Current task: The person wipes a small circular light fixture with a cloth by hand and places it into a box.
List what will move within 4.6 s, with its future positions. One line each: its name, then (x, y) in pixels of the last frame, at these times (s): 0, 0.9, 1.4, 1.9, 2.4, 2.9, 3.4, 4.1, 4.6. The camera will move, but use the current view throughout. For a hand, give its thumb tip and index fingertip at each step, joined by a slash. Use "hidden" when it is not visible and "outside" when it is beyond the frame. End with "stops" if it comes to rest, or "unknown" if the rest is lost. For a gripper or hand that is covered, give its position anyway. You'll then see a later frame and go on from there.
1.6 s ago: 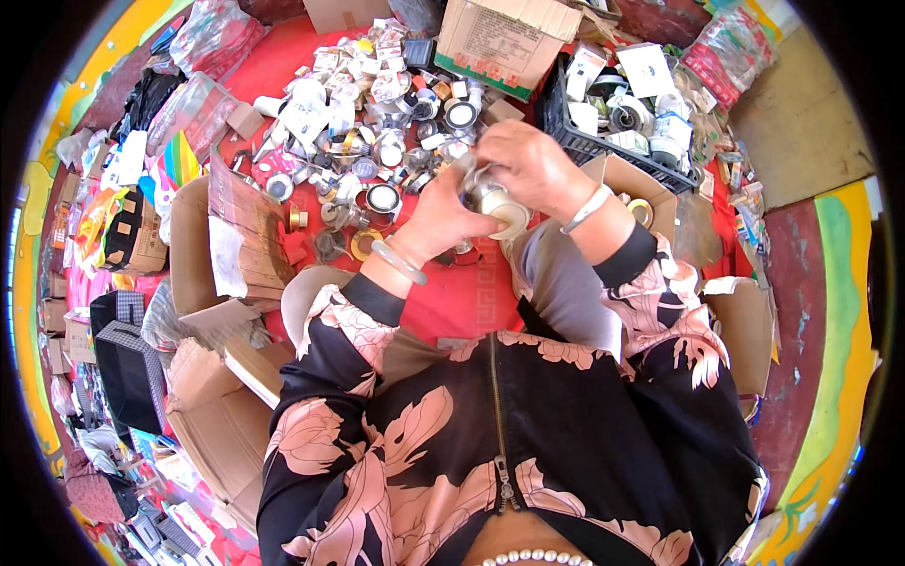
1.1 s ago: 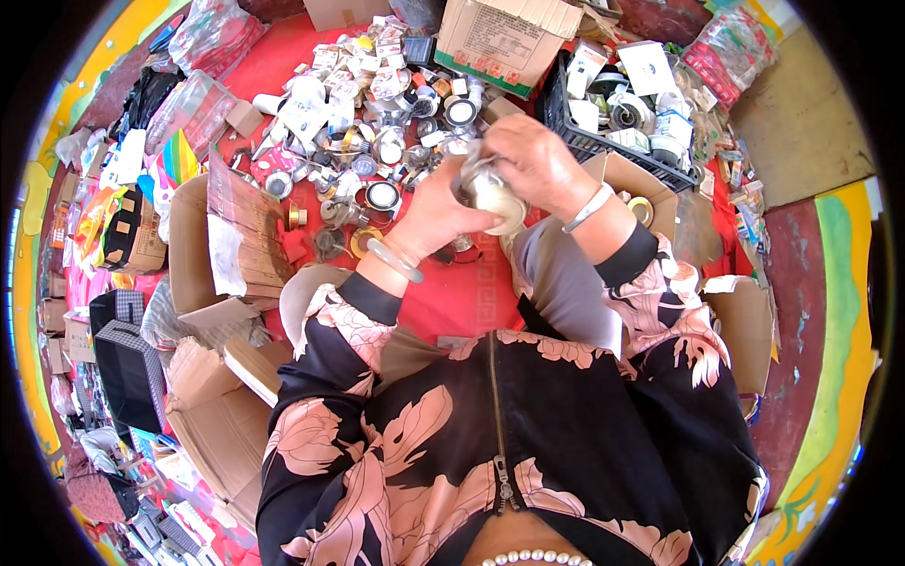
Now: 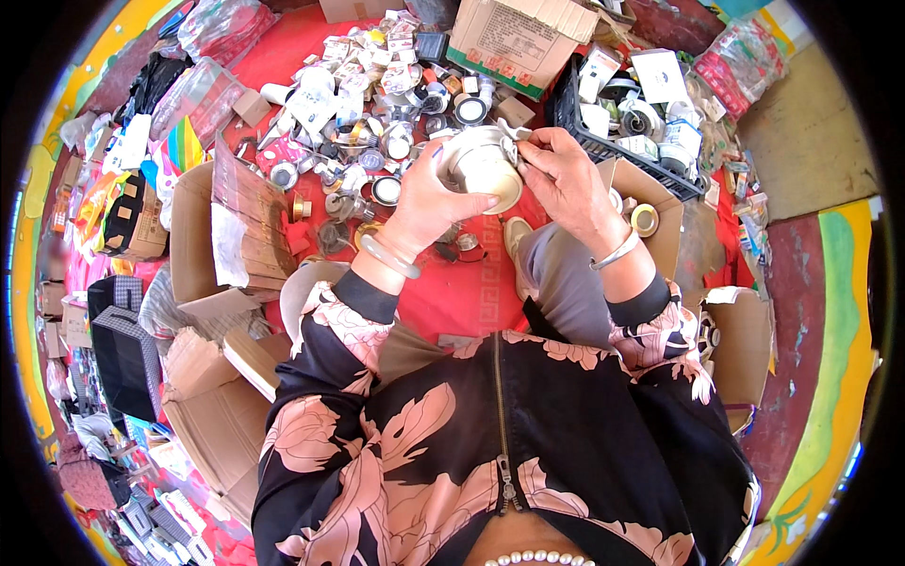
round white and gold light fixture: (481, 168) (486, 162) (487, 166) (489, 165) (482, 161) (486, 165) (490, 171) (496, 171) (480, 142)
small crumpled white wipe: (515, 137) (510, 123) (522, 132) (525, 134) (517, 126) (521, 137) (521, 139) (545, 181) (525, 194)
left hand: (495, 197)/(473, 144) (500, 196)/(474, 141) (502, 197)/(478, 144) (505, 197)/(479, 144) (499, 190)/(470, 138) (501, 198)/(475, 145) (501, 200)/(478, 149) (494, 202)/(468, 119) (490, 180)/(466, 127)
right hand: (528, 167)/(520, 151) (524, 150)/(514, 139) (529, 154)/(520, 148) (530, 152)/(522, 141) (522, 146)/(515, 138) (528, 148)/(522, 143) (535, 150)/(527, 143) (517, 204)/(524, 151) (540, 167)/(530, 152)

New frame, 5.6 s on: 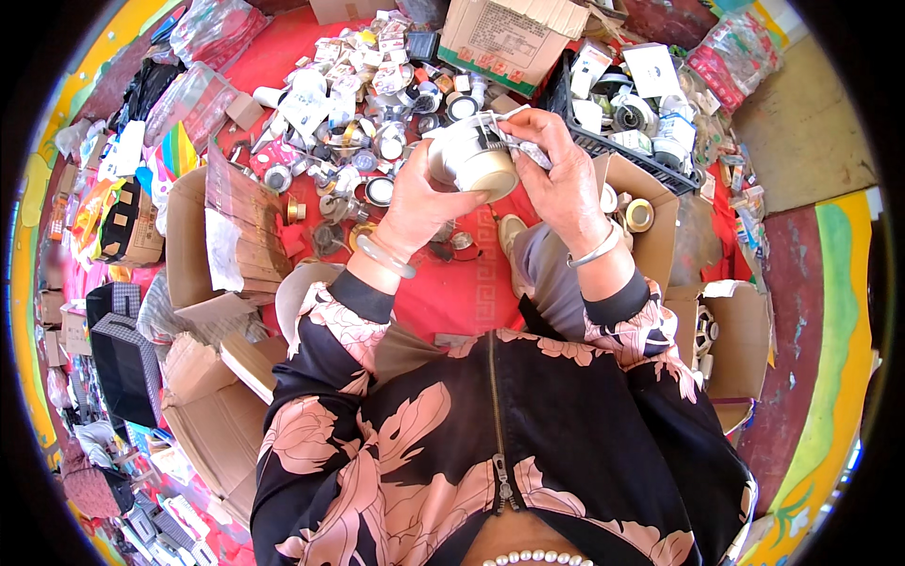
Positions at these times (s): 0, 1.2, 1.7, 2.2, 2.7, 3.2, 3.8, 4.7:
round white and gold light fixture: (474, 158) (468, 155) (470, 155) (454, 146) (451, 161) (460, 151) (451, 152) (434, 131)
small crumpled white wipe: (526, 146) (517, 138) (535, 145) (543, 133) (551, 120) (560, 107) (491, 173) (559, 139)
left hand: (486, 197)/(468, 141) (478, 188)/(460, 136) (477, 188)/(462, 142) (480, 179)/(459, 160) (483, 180)/(457, 157) (478, 173)/(442, 147) (464, 174)/(436, 142) (452, 160)/(422, 129)
right hand: (519, 154)/(521, 122) (524, 154)/(518, 116) (546, 148)/(545, 112) (459, 180)/(434, 152) (468, 168)/(453, 140) (567, 111)/(562, 90) (492, 171)/(467, 154) (566, 147)/(558, 131)

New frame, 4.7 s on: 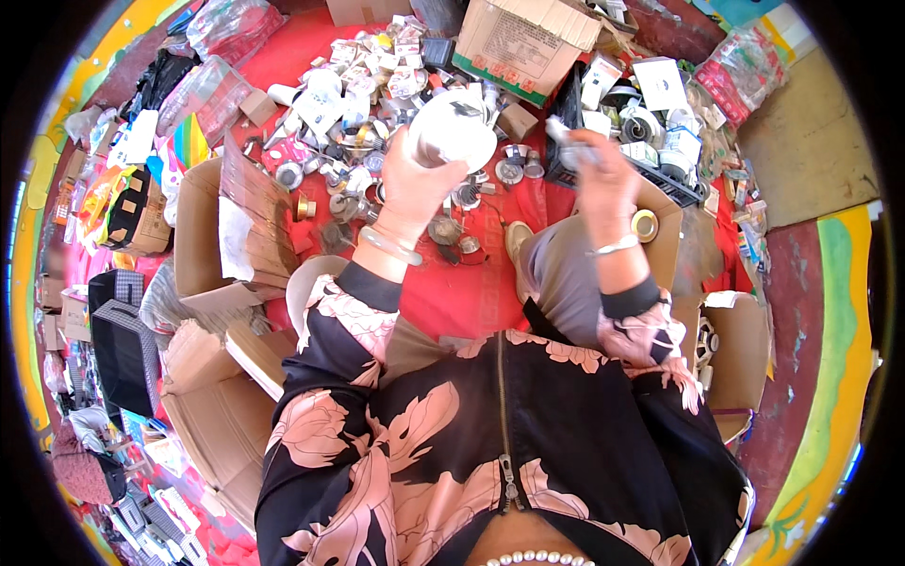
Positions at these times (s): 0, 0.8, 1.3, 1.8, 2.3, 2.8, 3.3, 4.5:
round white and gold light fixture: (452, 132) (446, 228) (500, 260) (482, 239) (496, 204) (522, 215) (535, 228) (514, 213)
small crumpled white wipe: (570, 144) (609, 234) (577, 292) (525, 299) (634, 207) (545, 288) (580, 227) (614, 248)
grey towel cloth: hidden (513, 382) (513, 382) (513, 382) (513, 382) (513, 382) (513, 382) (595, 295)
left hand: (469, 160)/(440, 129) (405, 258)/(420, 197) (466, 288)/(476, 208) (460, 250)/(470, 198) (472, 201)/(477, 160) (496, 222)/(500, 189) (539, 272)/(512, 204) (476, 231)/(486, 184)
right hand: (576, 152)/(569, 136) (621, 245)/(623, 214) (579, 265)/(600, 225) (538, 282)/(544, 243) (639, 208)/(645, 184) (556, 307)/(552, 295) (560, 237)/(570, 226) (597, 252)/(597, 247)

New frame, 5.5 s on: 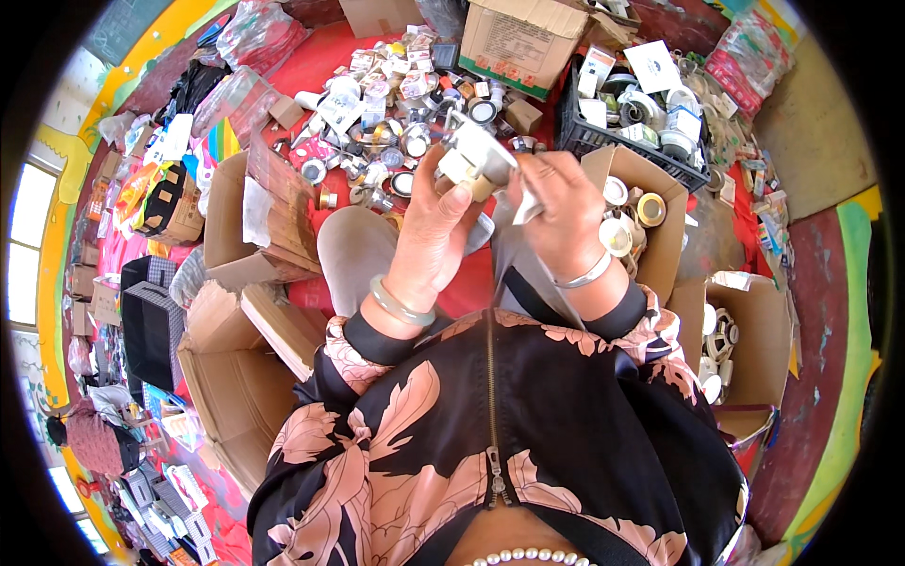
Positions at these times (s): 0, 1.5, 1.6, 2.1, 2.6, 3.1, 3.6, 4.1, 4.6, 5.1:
round white and gold light fixture: (474, 156) (417, 191) (420, 194) (409, 181) (414, 188) (410, 189) (416, 175) (423, 182) (424, 190) (402, 194)
small crumpled white wipe: (527, 202) hidden hidden hidden (461, 185) hidden hidden hidden hidden hidden
grey towel cloth: (520, 258) (440, 228) (444, 228) (515, 181) (442, 211) (447, 216) (446, 214) (447, 232) (442, 223) (487, 184)
left hand: (458, 185)/(453, 145) (426, 211)/(445, 160) (433, 213)/(445, 159) (343, 199)/(395, 149) (412, 211)/(431, 153) (416, 213)/(437, 161) (408, 209)/(429, 159) (382, 201)/(415, 157) (393, 201)/(421, 160) (324, 203)/(383, 152)
right hand: (519, 185)/(519, 155) (450, 194)/(438, 166) (451, 183)/(441, 156) (566, 145)/(562, 119) (441, 176)/(430, 153) (445, 210)/(435, 188) (442, 224)/(437, 204) (456, 224)/(445, 211) (455, 202)/(447, 186) (510, 134)/(508, 123)

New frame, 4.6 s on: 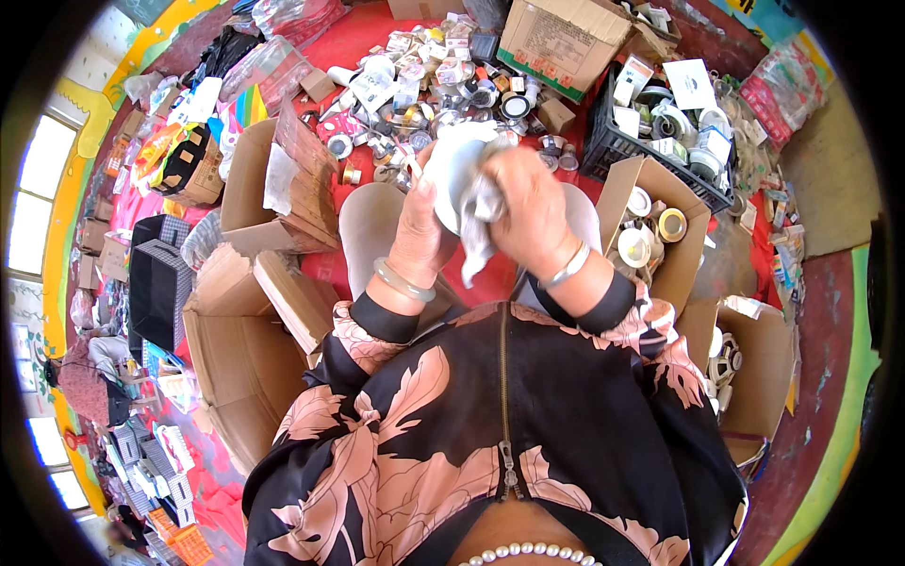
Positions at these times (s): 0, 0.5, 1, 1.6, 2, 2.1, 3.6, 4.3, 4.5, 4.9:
round white and gold light fixture: (458, 173) (436, 174) (453, 176) (417, 166) (461, 175) (470, 175) (509, 199) (515, 199) (503, 199) (459, 176)
small crumpled white wipe: hidden hidden hidden hidden (685, 285) (700, 278) (535, 149) (537, 145) (542, 175) (609, 127)
grey towel cloth: (479, 205) (524, 174) (490, 184) (535, 260) (559, 268) stops
left hand: (428, 179)/(458, 144) (357, 174)/(420, 131) (408, 160)/(456, 127) (330, 162)/(402, 122) (385, 155)/(454, 128) (398, 154)/(461, 129) (502, 229)/(513, 154) (500, 227)/(514, 159) (484, 229)/(502, 159) (387, 199)/(455, 147)
right hand: (488, 189)/(483, 171) (548, 130)/(547, 118) (478, 135)/(467, 113) (611, 273)/(589, 263) (675, 276)/(659, 245) (698, 241)/(689, 224) (523, 161)/(526, 150) (525, 170)/(527, 157) (527, 161)/(528, 152) (620, 134)/(623, 114)

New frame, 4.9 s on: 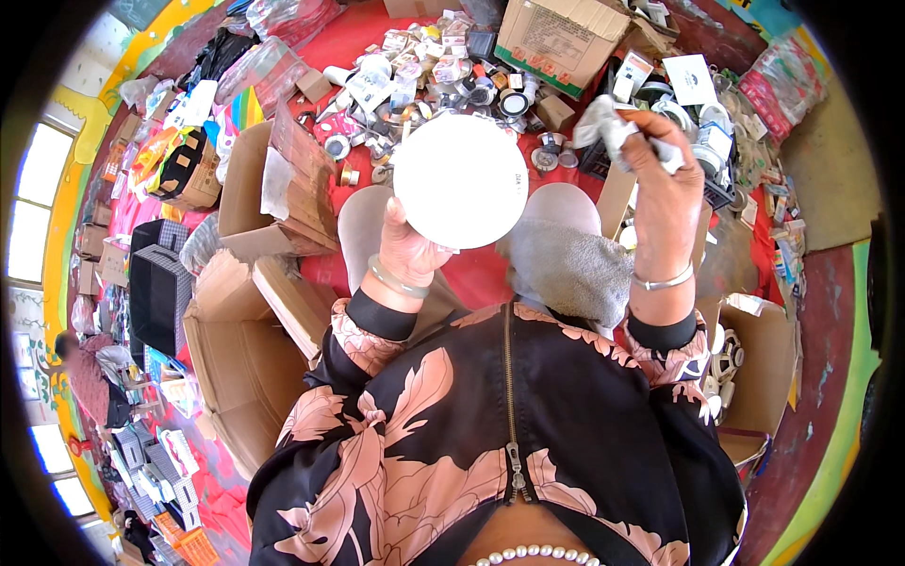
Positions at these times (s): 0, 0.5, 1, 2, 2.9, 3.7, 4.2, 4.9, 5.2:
round white and gold light fixture: (460, 181) (497, 208) (500, 205) (476, 158) (506, 172) (511, 169) (514, 177) (482, 167) (488, 173)
small crumpled white wipe: (614, 130) (499, 151) (501, 175) (540, 163) (554, 164) (552, 189) (569, 178) (546, 194) (548, 149)
left hand: (386, 206)/(455, 150) (455, 227)/(501, 166) (462, 217)/(504, 161) (502, 205)/(440, 118) (493, 219)/(515, 153) (496, 218)/(523, 155) (496, 225)/(533, 164) (478, 182)/(467, 150) (496, 200)/(470, 153)
right hand: (625, 137)/(628, 117) (512, 171)/(504, 149) (517, 182)/(503, 166) (556, 179)/(551, 161) (547, 161)/(547, 149) (540, 197)/(534, 193) (549, 183)/(543, 181) (546, 183)/(539, 177) (553, 151)/(549, 141)

